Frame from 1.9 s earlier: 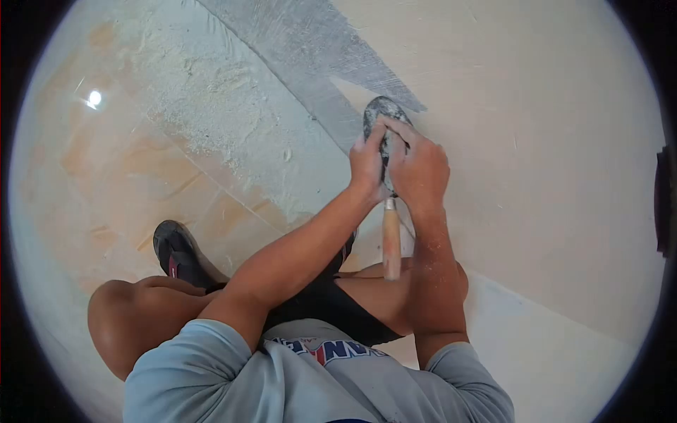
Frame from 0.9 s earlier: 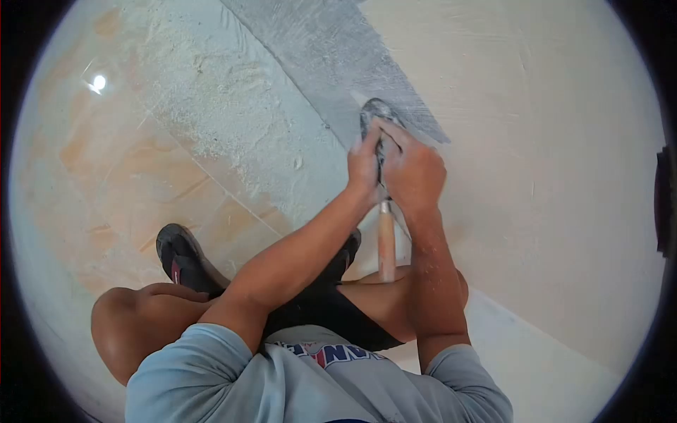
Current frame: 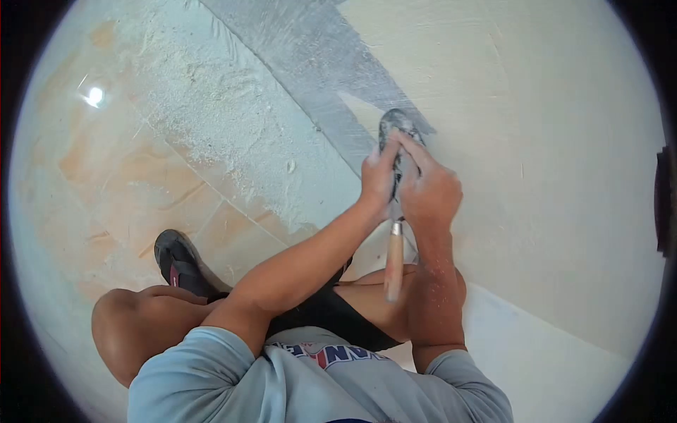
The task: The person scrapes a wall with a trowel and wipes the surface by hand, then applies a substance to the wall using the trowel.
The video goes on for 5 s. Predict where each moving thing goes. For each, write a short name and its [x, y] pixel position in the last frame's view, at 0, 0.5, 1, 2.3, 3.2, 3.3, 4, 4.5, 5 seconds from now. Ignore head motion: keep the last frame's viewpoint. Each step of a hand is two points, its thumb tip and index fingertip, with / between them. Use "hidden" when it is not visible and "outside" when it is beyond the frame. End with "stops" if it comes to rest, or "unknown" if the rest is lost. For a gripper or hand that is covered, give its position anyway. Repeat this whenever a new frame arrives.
oval metal trowel with wooden handle: [400, 188] [361, 152] [418, 202] [362, 166] [349, 155] [360, 165] [344, 157] [383, 179] [357, 162]
left hand: [388, 133]/[403, 140] [353, 100]/[372, 107] [412, 150]/[418, 156] [357, 124]/[374, 130] [340, 119]/[358, 122] [351, 122]/[368, 128] [343, 116]/[358, 121] [371, 125]/[388, 139] [348, 120]/[364, 129]
right hand: [411, 157]/[401, 134] [375, 121]/[363, 101] [430, 166]/[424, 148] [372, 136]/[368, 129] [349, 123]/[349, 119] [363, 133]/[362, 125] [349, 129]/[346, 126] [389, 149]/[381, 145] [365, 138]/[360, 137]

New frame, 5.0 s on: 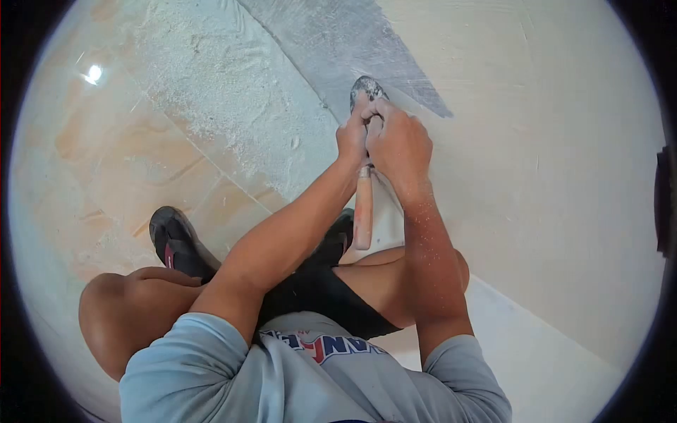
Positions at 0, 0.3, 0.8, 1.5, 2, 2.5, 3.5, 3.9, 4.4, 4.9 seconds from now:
oval metal trowel with wooden handle: [367, 143] [396, 163] [355, 131] [349, 132] [399, 166] [340, 130] [358, 143] [357, 136] stops
left hand: [359, 98]/[375, 109] [385, 105]/[401, 121] [357, 94]/[370, 101] [349, 89]/[364, 98] [392, 108]/[406, 123] [342, 88]/[362, 97] [356, 92]/[376, 103] [351, 90]/[371, 99] [356, 91]/[373, 105] [350, 92]/[366, 101]
right hand: [379, 119]/[373, 117] [406, 132]/[397, 128] [368, 110]/[360, 106] [362, 110]/[354, 107] [412, 140]/[404, 134] [350, 105]/[353, 106] [362, 111]/[364, 112] [366, 110]/[361, 107] [366, 110]/[359, 109] [373, 111]/[364, 110]

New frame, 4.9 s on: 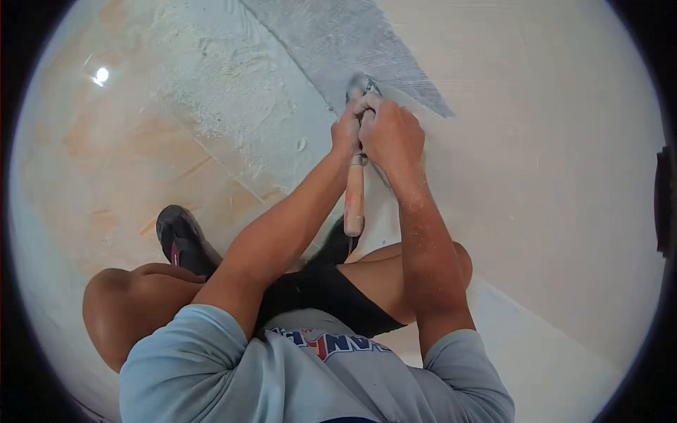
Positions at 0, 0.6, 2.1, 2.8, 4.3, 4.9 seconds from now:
oval metal trowel with wooden handle: [360, 135] [395, 156] [362, 137] [360, 133] [363, 131] [420, 222]
left hand: [355, 95]/[371, 103] [388, 97]/[401, 114] [361, 89]/[374, 107] [354, 87]/[369, 100] [357, 79]/[375, 90] [373, 72]/[340, 64]
right hand: [378, 113]/[369, 113] [404, 125]/[395, 122] [380, 112]/[367, 111] [373, 109]/[364, 108] [376, 102]/[366, 102] [430, 201]/[419, 196]

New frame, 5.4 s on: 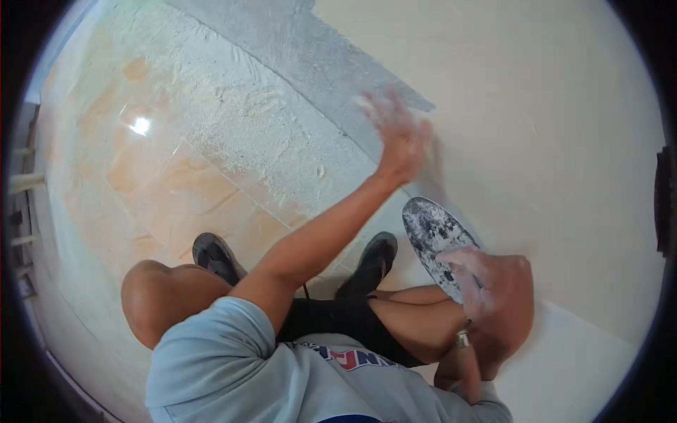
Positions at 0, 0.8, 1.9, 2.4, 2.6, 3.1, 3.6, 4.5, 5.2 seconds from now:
oval metal trowel with wooden handle: [449, 273] [443, 277] [316, 266] [383, 208] [384, 206] [393, 235] [412, 231] [410, 221] [405, 220]
left hand: [412, 111]/[368, 82] [364, 46]/[323, 25] [287, 111]/[299, 116] [329, 141]/[353, 154] [358, 150]/[369, 153] [373, 165]/[395, 171] [404, 233]/[412, 182] [412, 235]/[435, 206] [406, 236]/[430, 207]
right hand: [463, 264]/[452, 255] [465, 283]/[447, 278] [325, 258]/[325, 214] [388, 190]/[389, 176] [390, 193]/[387, 179] [356, 278]/[398, 260] [392, 250]/[407, 261] [390, 238]/[402, 256] [377, 244]/[392, 252]

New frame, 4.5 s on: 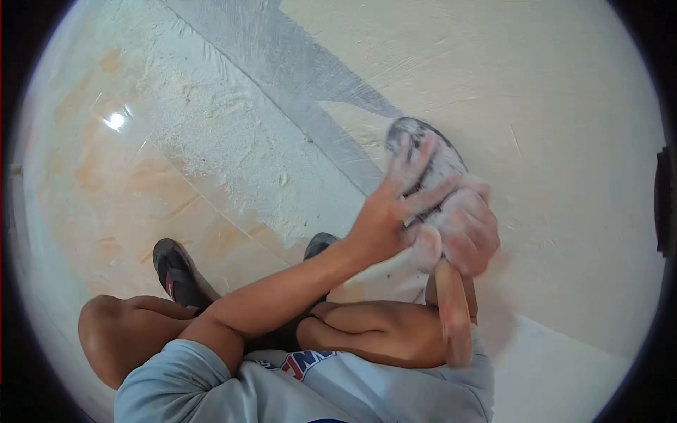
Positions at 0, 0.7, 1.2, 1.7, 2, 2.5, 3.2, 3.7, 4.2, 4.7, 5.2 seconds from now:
oval metal trowel with wooden handle: [436, 203] [432, 202] [429, 195] [432, 198] [437, 204] [427, 198] [422, 200] [421, 200] [420, 198] stops
left hand: [428, 224]/[461, 185] [423, 225]/[457, 186] [432, 220]/[455, 182] [431, 218]/[454, 178] [430, 217]/[452, 178] [423, 211]/[443, 171] [431, 216]/[448, 180] [437, 214]/[454, 169] [439, 212]/[453, 167] [438, 211]/[455, 166] [434, 212]/[447, 163]
right hand: [427, 223]/[438, 243] [409, 231]/[428, 239] [413, 214]/[430, 237] [418, 211]/[437, 235] [418, 213]/[434, 234] [405, 210]/[423, 229] [408, 219]/[423, 239] [408, 218]/[425, 240] [412, 217]/[426, 238] [402, 232]/[426, 236] [396, 248]/[422, 233]

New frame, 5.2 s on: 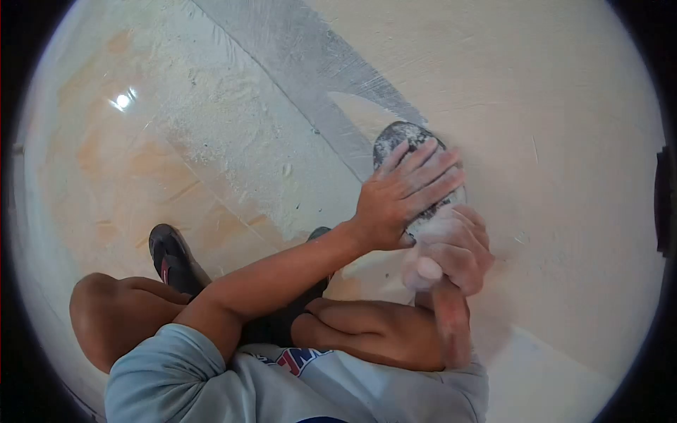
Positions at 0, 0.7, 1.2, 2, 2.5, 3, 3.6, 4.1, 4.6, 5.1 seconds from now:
oval metal trowel with wooden handle: [428, 206] [416, 198] [399, 186] [411, 194] [425, 205] [391, 182] [403, 193] [385, 180] [363, 163] [393, 185]
left hand: [438, 224]/[458, 173] [429, 219]/[450, 168] [416, 205]/[433, 156] [417, 207]/[435, 167] [428, 218]/[451, 181] [414, 193]/[423, 150] [403, 206]/[431, 161] [397, 188]/[413, 145] [383, 159]/[393, 127] [406, 194]/[420, 151]
right hand: [392, 264]/[421, 251] [379, 231]/[405, 234] [382, 225]/[402, 229] [386, 239]/[409, 242] [370, 225]/[398, 229] [364, 220]/[394, 227] [367, 228]/[388, 231] [347, 205]/[373, 213] [342, 189]/[362, 196] [366, 219]/[388, 226]

